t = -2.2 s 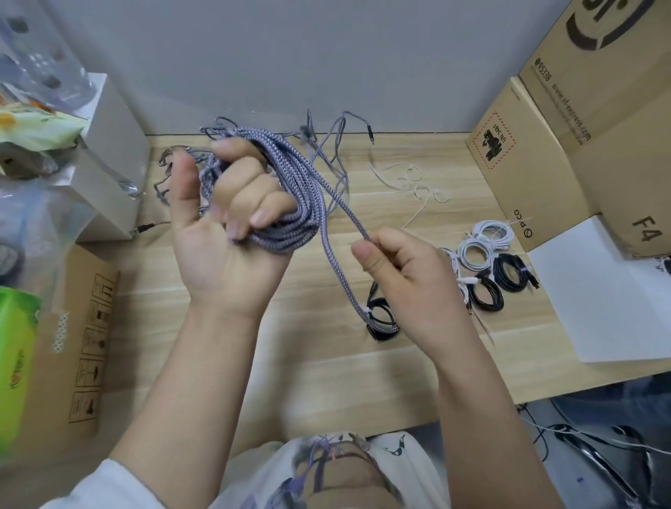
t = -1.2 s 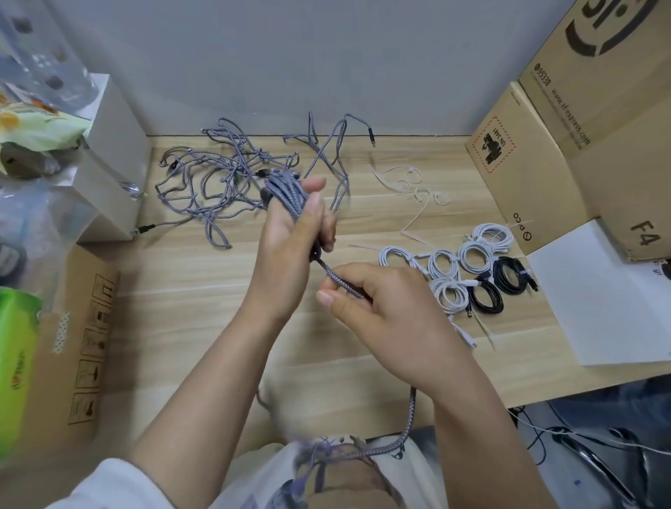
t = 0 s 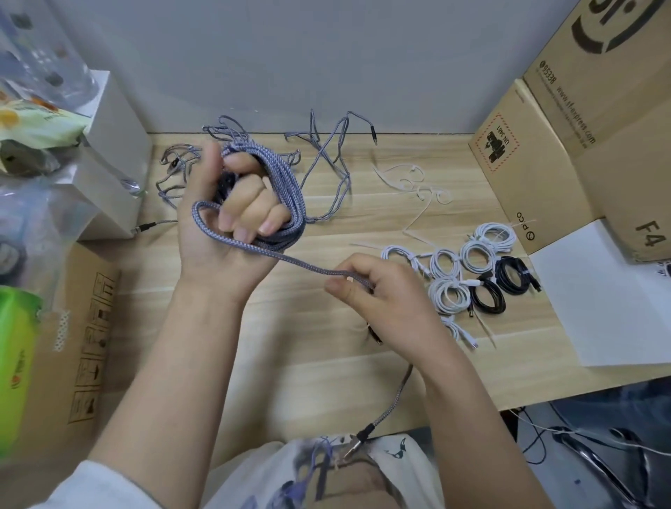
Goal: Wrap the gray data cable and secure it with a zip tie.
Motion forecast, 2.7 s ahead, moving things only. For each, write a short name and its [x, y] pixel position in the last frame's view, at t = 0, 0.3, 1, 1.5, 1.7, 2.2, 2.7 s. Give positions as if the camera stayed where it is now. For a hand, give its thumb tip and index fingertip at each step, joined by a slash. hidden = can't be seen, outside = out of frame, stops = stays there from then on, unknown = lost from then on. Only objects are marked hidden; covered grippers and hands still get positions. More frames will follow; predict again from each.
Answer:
gray braided data cable: [275, 199] [298, 235] [343, 257] [286, 217] [302, 238] [329, 280] [310, 278]
right hand: [314, 280]/[330, 291] [393, 208]/[393, 253] [429, 207]/[420, 252] [337, 278]/[345, 303] [330, 281]/[342, 305] [362, 250]/[378, 261] [406, 221]/[408, 225]

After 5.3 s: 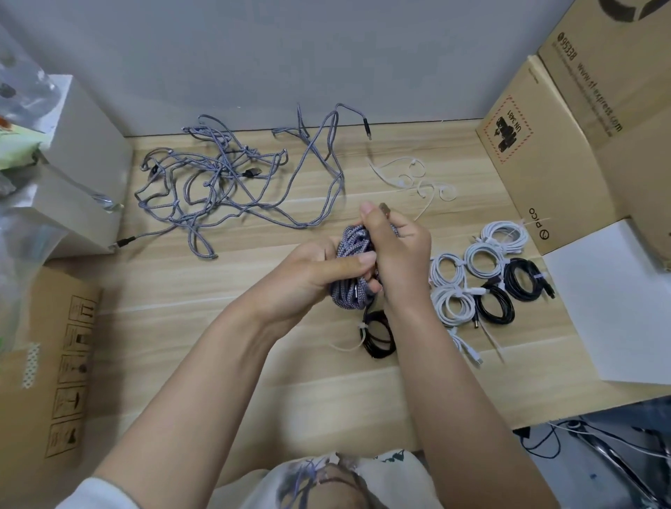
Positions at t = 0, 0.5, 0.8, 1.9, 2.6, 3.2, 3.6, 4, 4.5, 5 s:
gray braided data cable: [353, 264] [341, 236] [337, 235] [308, 272] [315, 265] [314, 260] [324, 275] [319, 271] [305, 264] [298, 260]
white zip tie: [425, 206] [425, 206] [415, 189] [341, 396] [334, 472] outside [376, 472] [361, 457] [347, 425] [223, 402]
left hand: [357, 255]/[365, 258] [348, 235]/[347, 252] [343, 234]/[338, 245] [322, 275]/[321, 256] [333, 280]/[310, 244] [325, 274]/[305, 234] [337, 304]/[326, 255] [334, 295]/[324, 266] [320, 287]/[304, 262] [312, 277]/[295, 258]
right hand: [359, 202]/[365, 236] [404, 198]/[421, 193] [403, 201]/[412, 200] [338, 267]/[322, 260] [347, 273]/[372, 317] [317, 279]/[328, 313] [341, 276]/[341, 306] [333, 274]/[330, 304] [332, 283]/[324, 288] [294, 302]/[292, 331]

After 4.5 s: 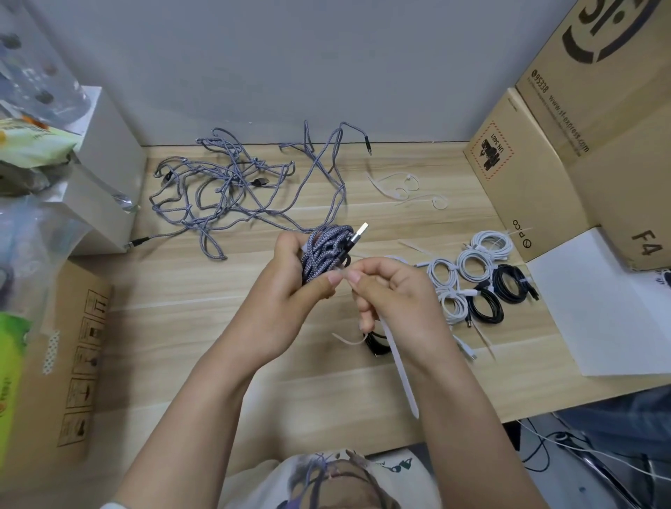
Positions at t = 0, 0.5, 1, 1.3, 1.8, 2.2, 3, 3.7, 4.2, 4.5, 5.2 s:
gray braided data cable: [326, 252] [317, 250] [340, 263] [345, 273] [337, 292] [338, 263] [345, 258] [338, 270] [344, 271] [332, 264] [341, 254]
white zip tie: [392, 344] [329, 286] [351, 244] [336, 253] [344, 266] [382, 242] [334, 265] [360, 245] [342, 256] [363, 252] [328, 260]
left hand: [339, 272]/[325, 250] [329, 266]/[316, 248] [341, 272]/[342, 259] [340, 276]/[335, 271] [346, 286]/[347, 267] [356, 278]/[349, 250] [334, 288]/[343, 240] [346, 280]/[343, 247] [350, 284]/[345, 256] [352, 279]/[346, 237] [354, 274]/[362, 242]
right hand: [348, 271]/[341, 275] [324, 277]/[322, 303] [323, 262]/[327, 244] [328, 264]/[331, 258] [340, 260]/[341, 266] [370, 239]/[352, 260] [341, 284]/[356, 318] [331, 265]/[334, 268] [336, 260]/[333, 254] [332, 251]/[337, 252] [342, 269]/[365, 295]

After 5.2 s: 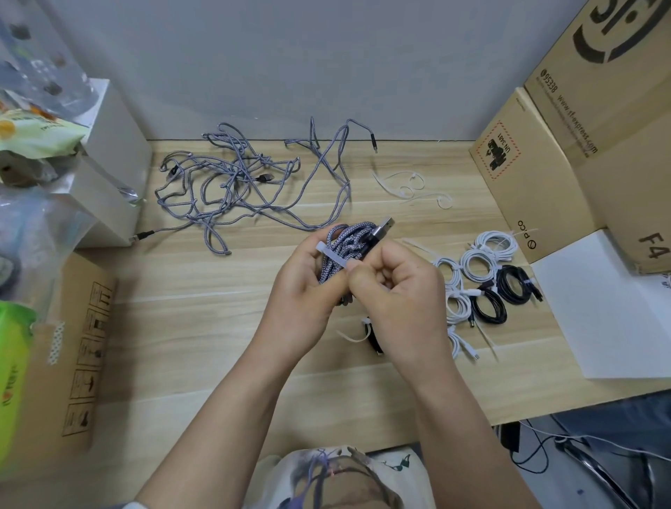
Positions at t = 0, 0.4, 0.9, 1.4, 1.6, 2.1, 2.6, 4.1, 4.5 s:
gray braided data cable: [347, 250] [345, 250] [349, 255] [353, 268] [363, 269] [356, 275] [347, 281] [380, 291] [365, 287]
white zip tie: [334, 256] [333, 255] [341, 253] [336, 250] [341, 253] [337, 264] [352, 264] [410, 267] [390, 291]
left hand: [360, 270]/[368, 238] [359, 268]/[370, 235] [369, 275]/[363, 224] [354, 285]/[364, 238] [361, 284]/[379, 247] [354, 286]/[355, 288] [346, 285]/[351, 291] [387, 296]/[382, 230] [370, 303]/[371, 237]
right hand: [349, 265]/[371, 292] [347, 264]/[366, 291] [349, 255]/[361, 288] [339, 253]/[352, 257] [339, 250]/[335, 250] [340, 261]/[341, 273] [428, 218]/[414, 231] [492, 215]/[466, 242] [430, 276]/[444, 304]

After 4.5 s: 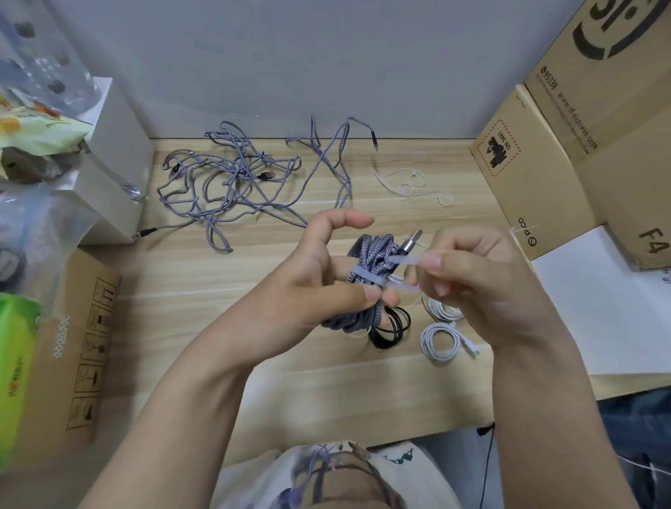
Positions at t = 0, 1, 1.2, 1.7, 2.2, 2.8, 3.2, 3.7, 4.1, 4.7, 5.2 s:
gray braided data cable: [365, 279] [367, 288] [363, 291] [367, 291] [358, 285] [358, 287] [364, 289] [364, 289] [366, 286] [359, 289] [352, 243]
white zip tie: [390, 281] [371, 296] [371, 299] [377, 293] [371, 281] [366, 294] [372, 292] [375, 295] [375, 291] [369, 296] [369, 262]
left hand: [370, 295]/[371, 230] [369, 320]/[380, 245] [362, 326]/[382, 250] [378, 316]/[380, 252] [364, 284]/[362, 244] [371, 323]/[376, 249] [373, 323]/[376, 256] [374, 327]/[380, 259] [372, 323]/[378, 255] [374, 325]/[381, 258] [374, 288]/[353, 219]
right hand: [429, 267]/[443, 295] [387, 301]/[426, 317] [388, 305]/[423, 322] [392, 298]/[403, 307] [392, 282]/[403, 291] [369, 293]/[390, 300] [390, 284]/[400, 294] [391, 288]/[401, 297] [394, 282]/[402, 292] [377, 293]/[399, 304] [435, 218]/[439, 240]

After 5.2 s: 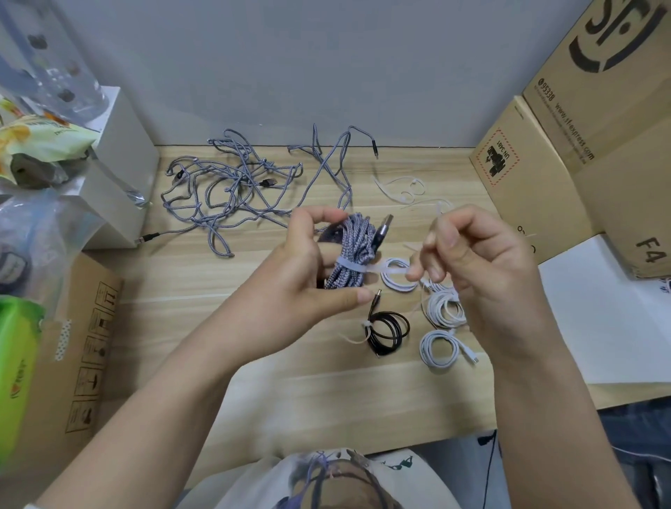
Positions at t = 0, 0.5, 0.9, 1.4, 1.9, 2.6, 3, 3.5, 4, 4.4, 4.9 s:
gray braided data cable: [351, 250] [356, 253] [351, 254] [351, 275] [368, 285] [337, 361] [349, 376] [380, 341] [380, 347] stops
white zip tie: [367, 269] [382, 273] [376, 273] [357, 272] [352, 304] [348, 335] [354, 356] [387, 325] [391, 335] stops
left hand: [372, 294]/[353, 226] [375, 269]/[395, 231] [369, 275]/[394, 232] [384, 292]/[401, 264] [380, 310]/[389, 291] [355, 346]/[316, 298] [364, 366]/[355, 359] [379, 332]/[373, 318] [291, 290]/[296, 278] [245, 248]/[234, 214] [285, 245]/[277, 213]
right hand: [431, 227]/[435, 248] [391, 248]/[411, 255] [387, 260]/[394, 260] [358, 274]/[385, 255] [331, 273]/[333, 278] [342, 350]/[344, 322] [355, 372]/[358, 339] [385, 335]/[390, 317] [365, 279]/[354, 264] [334, 185]/[345, 176] [341, 156]/[345, 150]

